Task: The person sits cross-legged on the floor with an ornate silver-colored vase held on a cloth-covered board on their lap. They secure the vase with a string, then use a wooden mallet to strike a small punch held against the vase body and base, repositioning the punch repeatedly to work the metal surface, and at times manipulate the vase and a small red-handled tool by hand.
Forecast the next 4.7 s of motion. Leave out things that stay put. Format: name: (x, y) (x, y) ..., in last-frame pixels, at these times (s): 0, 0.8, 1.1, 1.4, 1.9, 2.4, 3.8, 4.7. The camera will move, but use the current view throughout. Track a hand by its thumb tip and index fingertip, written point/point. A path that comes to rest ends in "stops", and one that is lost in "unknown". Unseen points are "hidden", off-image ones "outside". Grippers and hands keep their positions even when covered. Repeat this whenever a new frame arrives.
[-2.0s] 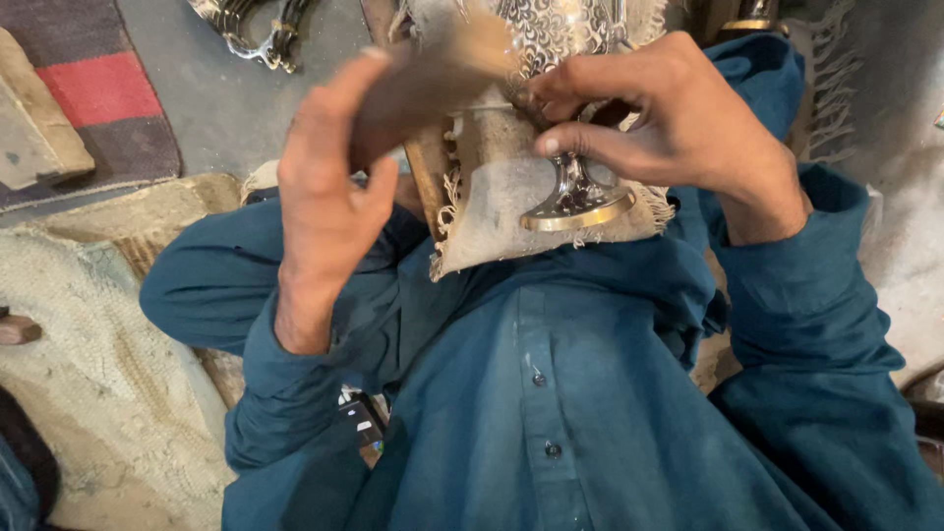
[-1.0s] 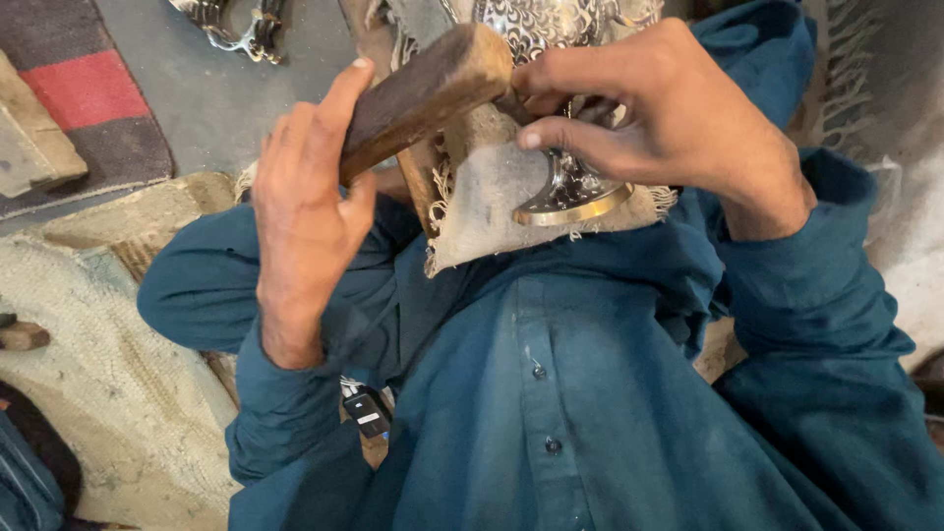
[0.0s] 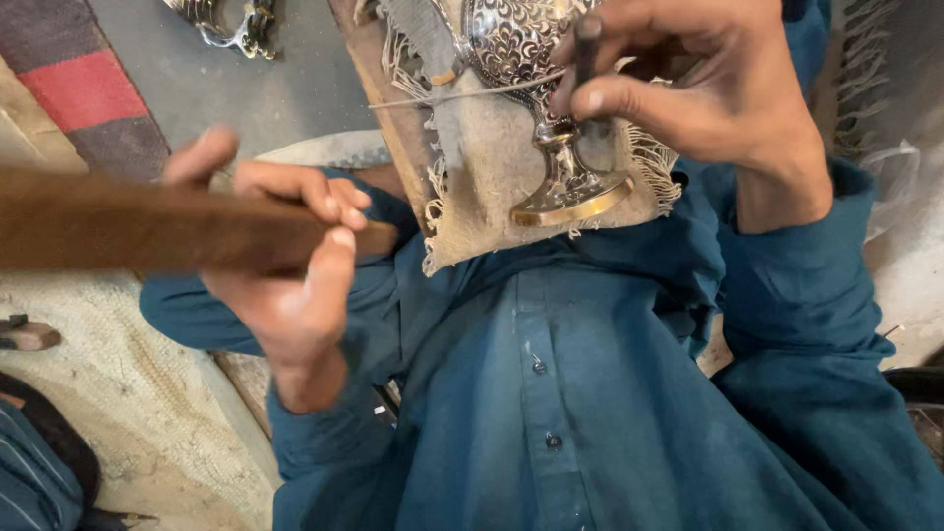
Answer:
wooden mallet stick: (162, 232) (326, 78) (378, 84) (320, 73) (260, 87) (333, 115) (369, 153) (390, 246)
small dark metal punch: (586, 59) (544, 91) (547, 94) (553, 93) (539, 129) (531, 137) (526, 153) hidden
left hand: (346, 216)/(224, 144) (340, 168)/(309, 42) (320, 145)/(334, 11) (323, 156)/(274, 38) (346, 177)/(280, 98) (327, 160)/(294, 55) (328, 196)/(324, 98) (406, 278)/(370, 212)
right hand: (579, 98)/(571, 42) (544, 133)/(551, 73) (545, 131)/(543, 72) (559, 137)/(550, 72) (556, 163)/(540, 103) (553, 167)/(539, 118) (547, 182)/(523, 146) outside/(666, 5)

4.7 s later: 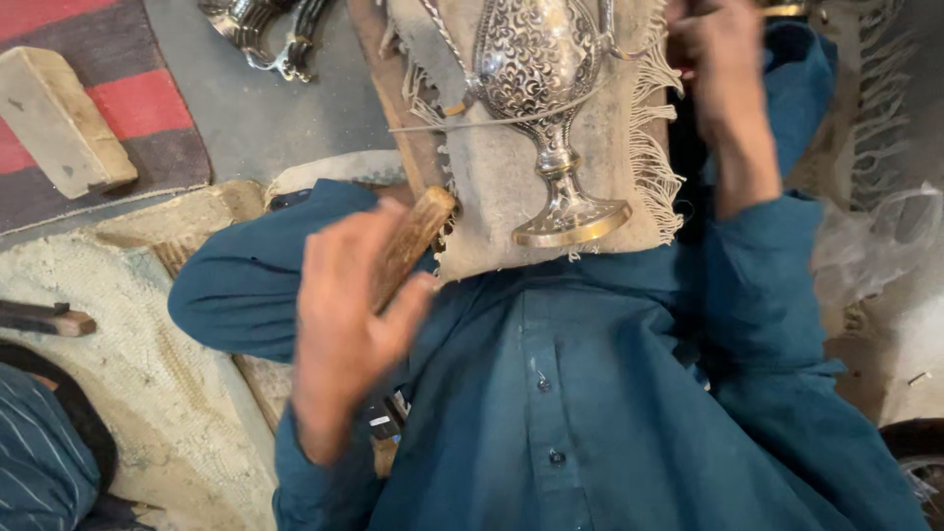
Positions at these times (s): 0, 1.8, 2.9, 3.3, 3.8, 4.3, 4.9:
small dark metal punch: hidden outside (688, 184) (680, 173) (687, 214) (680, 197) (664, 236)
ornate silver two-handled vase: (534, 52) hidden (486, 59) (492, 67) (494, 55) outside (502, 4)
thin pale string: (516, 119) (574, 74) (592, 210) (562, 217) (569, 229) (551, 223) (593, 274)
right hand: (692, 22)/(685, 41) outside (634, 184)/(633, 175) (631, 168)/(623, 160) (643, 216)/(634, 184) (638, 190)/(640, 179) (639, 236)/(621, 219)

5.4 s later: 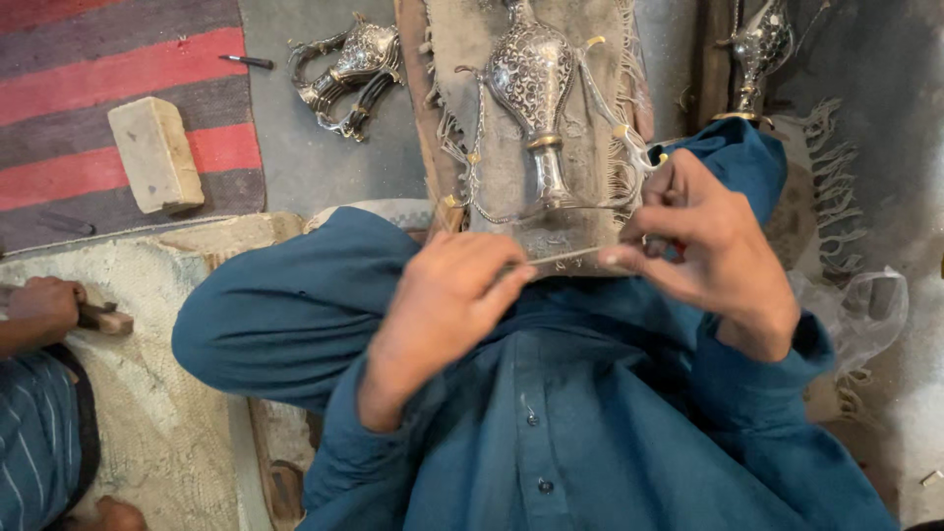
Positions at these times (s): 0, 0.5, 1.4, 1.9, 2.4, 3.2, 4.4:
wooden mallet stick: (440, 229) (440, 229) (440, 229) (440, 229) (440, 229) (406, 266) (309, 16)
small dark metal punch: (653, 245) hidden hidden hidden hidden outside outside
ornate silver two-handled vase: (529, 81) (529, 81) (524, 132) (538, 123) (544, 115) (532, 92) (532, 92)
thin pale string: (565, 255) (595, 62) (558, 60) (548, 54) (513, 30) stops
left hand: (529, 276)/(518, 263) (500, 113)/(492, 108) (516, 3)/outside outside outside (417, 318)/(400, 304) (396, 154)/(326, 77)
right hand: (610, 261)/(630, 238) (674, 80)/(689, 77) (594, 133)/(605, 107) (600, 124)/(598, 104) (702, 96)/(705, 75) outside outside

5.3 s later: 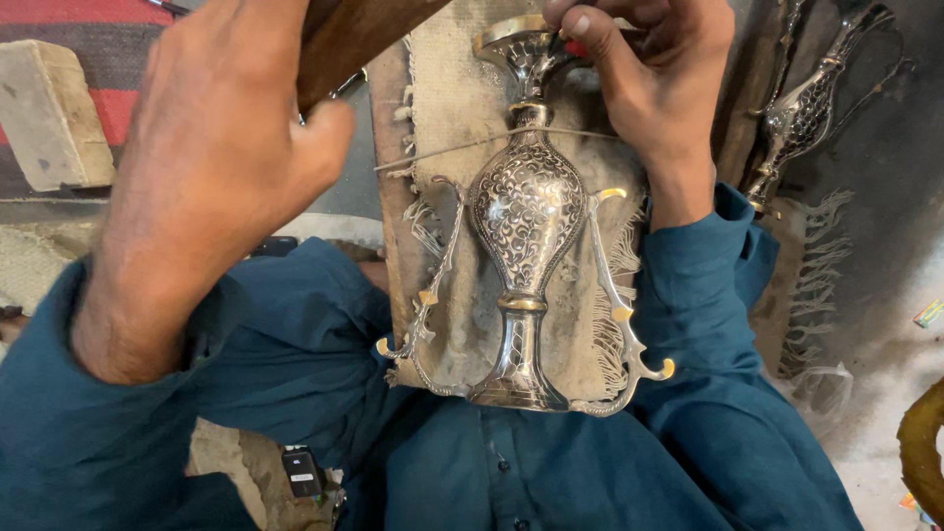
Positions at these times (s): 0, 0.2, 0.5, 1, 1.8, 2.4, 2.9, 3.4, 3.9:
wooden mallet stick: (351, 41) (363, 23) (369, 19) (377, 14) outside outside outside (317, 31) outside
small dark metal punch: (568, 27) (569, 24) (566, 27) (567, 23) (578, 14) (584, 8) outside (577, 8) (592, 9)
left hand: (312, 92)/outside (285, 64)/outside (321, 43)/(340, 11) (291, 36)/(337, 6) (303, 12)/outside (305, 1)/outside outside (344, 103)/outside (385, 7)/outside
right hand: (581, 18)/outside (578, 14)/outside (571, 11)/outside (571, 16)/(585, 1) (573, 20)/outside (570, 21)/outside (568, 6)/outside (570, 21)/outside (585, 22)/outside

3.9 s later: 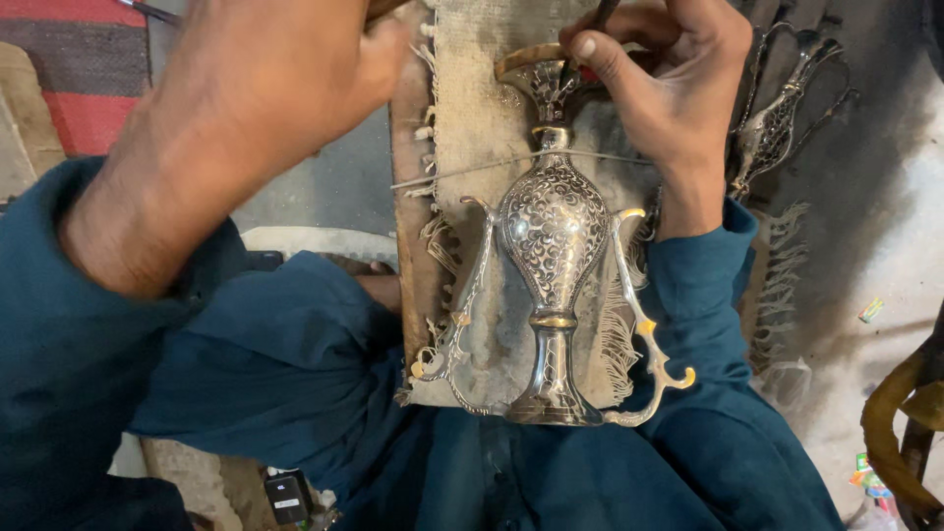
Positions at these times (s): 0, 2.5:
wooden mallet stick: (383, 7) outside
small dark metal punch: (590, 32) (567, 35)
left hand: (393, 22)/(377, 11) outside
right hand: (583, 44)/(609, 17) (568, 45)/outside

